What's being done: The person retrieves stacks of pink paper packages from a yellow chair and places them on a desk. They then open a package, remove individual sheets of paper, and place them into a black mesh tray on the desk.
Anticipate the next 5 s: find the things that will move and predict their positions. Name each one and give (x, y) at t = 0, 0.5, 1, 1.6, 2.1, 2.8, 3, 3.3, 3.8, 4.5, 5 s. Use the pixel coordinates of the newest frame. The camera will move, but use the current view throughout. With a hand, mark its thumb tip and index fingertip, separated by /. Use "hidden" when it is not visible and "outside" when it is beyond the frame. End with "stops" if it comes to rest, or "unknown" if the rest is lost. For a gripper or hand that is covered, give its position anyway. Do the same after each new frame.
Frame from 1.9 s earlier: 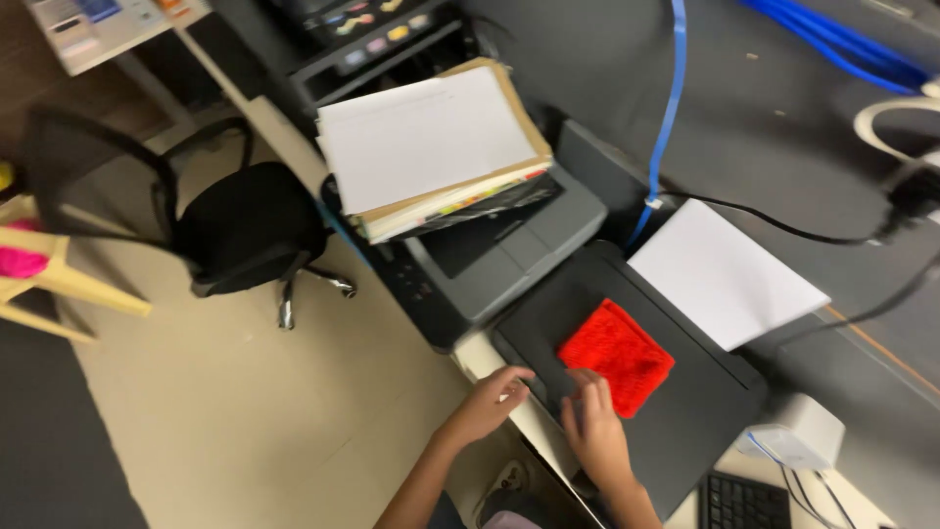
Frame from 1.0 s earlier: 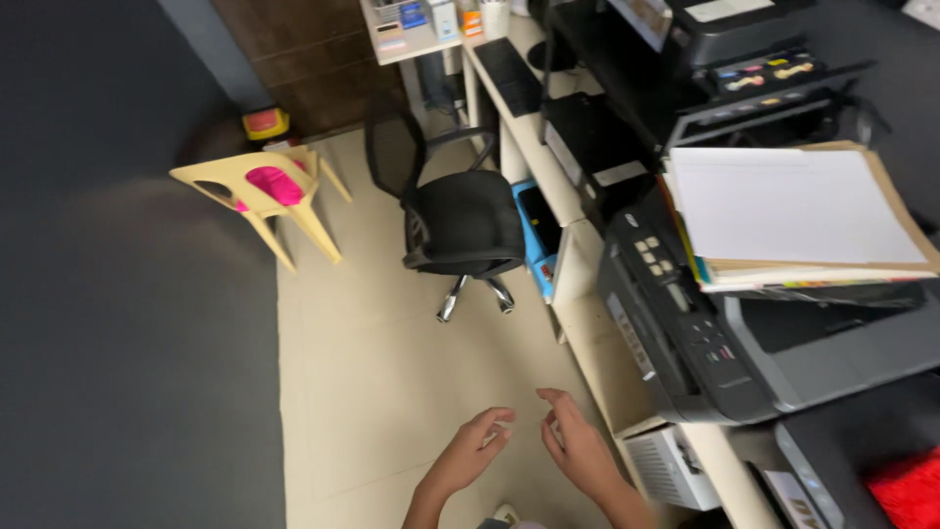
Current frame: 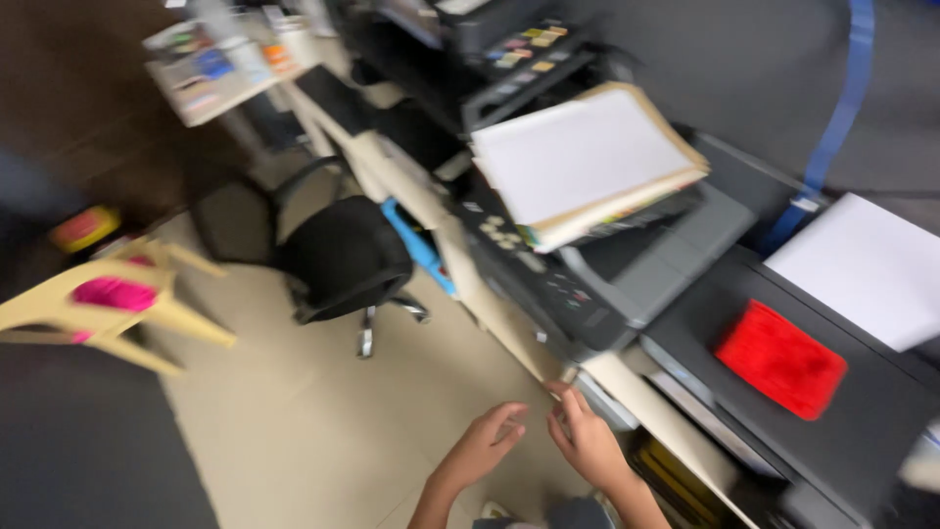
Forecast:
red cloth: (783, 359) (783, 359) (627, 334) (641, 361) (633, 370) stops
left hand: (523, 431)/(527, 409) (567, 399)/(577, 381) (575, 349)/(580, 338) (606, 369)/(610, 333) (628, 459)/(656, 415) outside outside outside outside outside outside
right hand: (550, 421)/(550, 388) (634, 409)/(655, 386) (597, 370)/(614, 353) (646, 418)/(680, 412) (643, 526)/(688, 528) outside outside outside outside outside outside

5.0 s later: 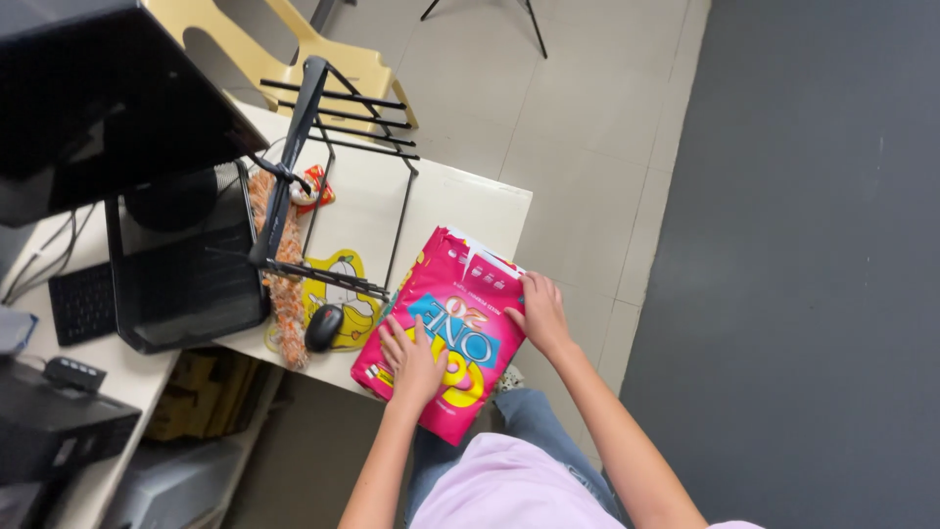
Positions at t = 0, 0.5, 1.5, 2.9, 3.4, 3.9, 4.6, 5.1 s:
pink copy paper package: (448, 334) (441, 311) (443, 310) (439, 318) (444, 322) (440, 332) (406, 345) (522, 340)
white paper sheets: hidden hidden hidden (486, 248) (511, 247) (513, 250) (549, 209) (463, 314)
left hand: (448, 351)/(417, 315) (494, 363)/(461, 311) (481, 360)/(473, 311) (494, 359)/(491, 311) (497, 367)/(495, 317) (499, 374)/(492, 322) (484, 343)/(462, 313) (412, 350)/(417, 332)
right hand: (510, 312)/(524, 276) (513, 301)/(513, 288) (529, 261)/(536, 258) (502, 257)/(507, 254) (532, 242)/(536, 243) (534, 246)/(539, 243) (636, 189)/(635, 189) (542, 257)/(538, 259)

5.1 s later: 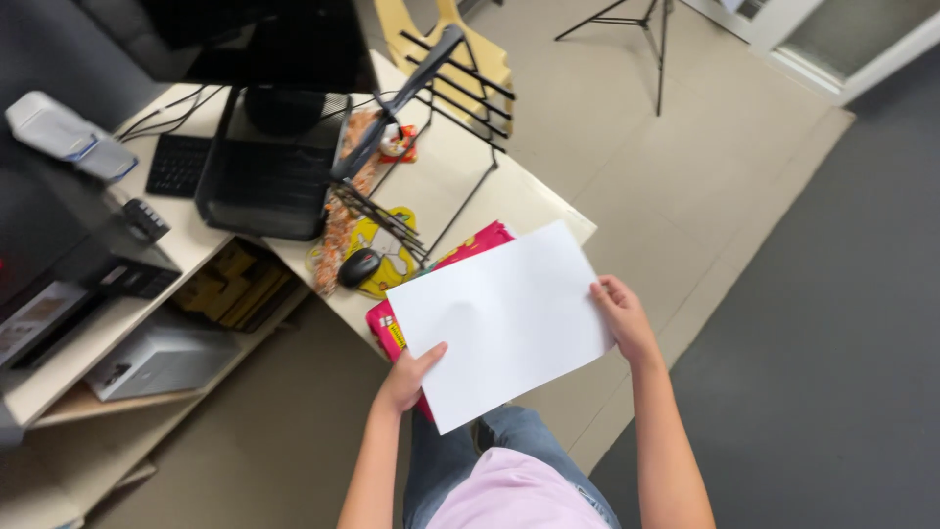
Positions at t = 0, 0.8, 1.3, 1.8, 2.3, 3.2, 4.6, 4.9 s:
pink copy paper package: (426, 287) (426, 287) (426, 287) (426, 287) (426, 287) (426, 287) (362, 396) (367, 397)
white paper sheets: (501, 323) (199, 411) (39, 273) outside (20, 63) (26, 373) stops
left hand: (442, 346)/(448, 331) (337, 383)/(342, 373) (308, 309)/(306, 297) (333, 250)/(331, 241) (340, 247)/(345, 239) (338, 272)/(340, 267) (440, 395)/(430, 353) (440, 395)/(445, 356)
right hand: (592, 286)/(586, 288) (486, 321)/(485, 317) (411, 297)/(408, 290) (377, 255)/(394, 226) (393, 248)/(411, 222) (375, 293)/(382, 275) (457, 376)/(453, 354) (461, 357)/(465, 341)

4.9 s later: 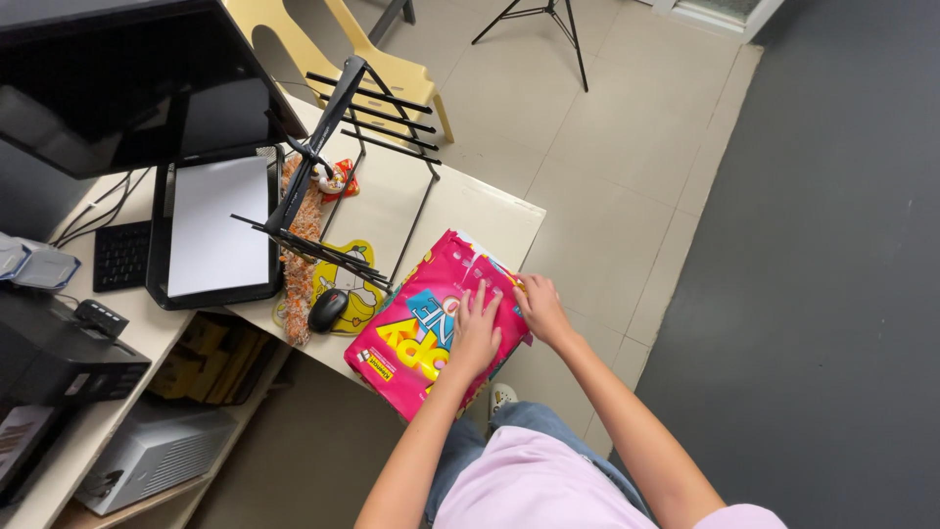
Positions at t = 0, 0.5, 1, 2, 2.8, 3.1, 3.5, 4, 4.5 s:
pink copy paper package: (438, 326) (442, 329) (440, 326) (444, 318) (516, 384) stops
white paper sheets: hidden hidden (489, 256) (539, 213) (441, 249) hidden (66, 388) (229, 202) (262, 198)
left hand: (499, 331)/(499, 292) (503, 341)/(499, 303) (502, 341)/(496, 303) (506, 338)/(498, 303) (451, 335)/(456, 318) (382, 386)/(391, 366) (325, 374)/(332, 358) (371, 266)/(375, 263) (379, 261)/(381, 256)
right hand: (515, 291)/(516, 277) (517, 290)/(516, 286) (509, 283)/(514, 282) (605, 212)/(610, 207) (616, 237)/(615, 235) (527, 301)/(517, 279) (402, 343)/(394, 318) (424, 321)/(421, 307) (429, 327)/(426, 316)

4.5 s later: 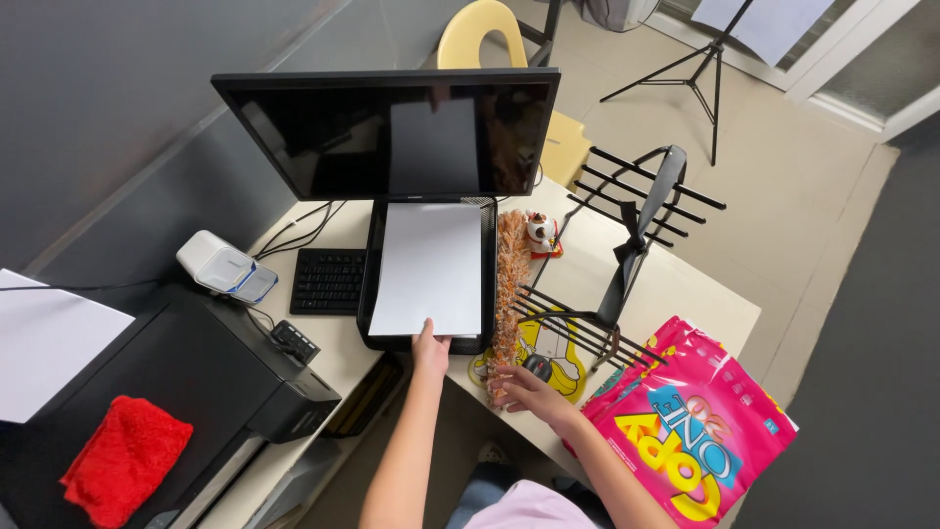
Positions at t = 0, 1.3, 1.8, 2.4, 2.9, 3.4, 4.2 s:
pink copy paper package: (693, 431) (693, 431) (693, 431) (693, 431) (675, 406) (649, 397) (671, 400)
white paper sheets: (429, 270) (436, 269) (446, 279) (457, 288) stops
left hand: (428, 318)/(426, 313) (430, 317)/(430, 314) (432, 334)/(430, 334) (434, 344)/(435, 338) (532, 394)/(540, 399) (588, 401)/(571, 368) (586, 401)/(569, 371)
right hand: (506, 382)/(497, 371) (512, 391)/(502, 382) (514, 397)/(504, 388) (525, 399)/(512, 390) (586, 371)/(577, 368) (628, 345)/(626, 331) (619, 346)/(623, 338)

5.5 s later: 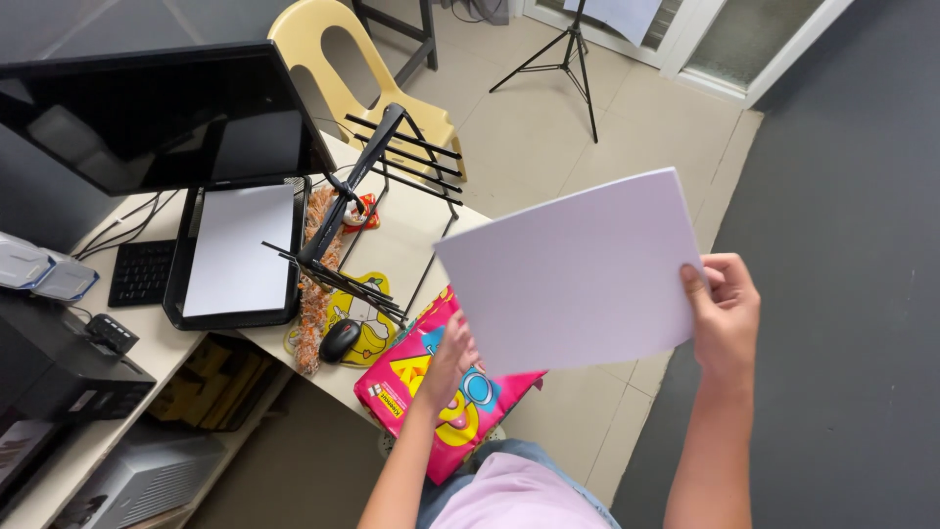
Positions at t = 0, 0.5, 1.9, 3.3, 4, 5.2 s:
pink copy paper package: (442, 391) (442, 391) (442, 391) (442, 391) (442, 391) (431, 344)
white paper sheets: (573, 276) (460, 347) (303, 220) (313, 223) (230, 241) (230, 241)
left hand: (470, 334)/(473, 306) (422, 396)/(432, 391) (336, 280)/(349, 275) (344, 282)/(357, 281) (394, 353)/(407, 354) (461, 382)/(452, 361)
right hand: (683, 266)/(687, 266) (577, 321)/(573, 315) (377, 344)/(375, 333) (394, 353)/(392, 344) (402, 363)/(396, 355) (520, 330)/(515, 322)

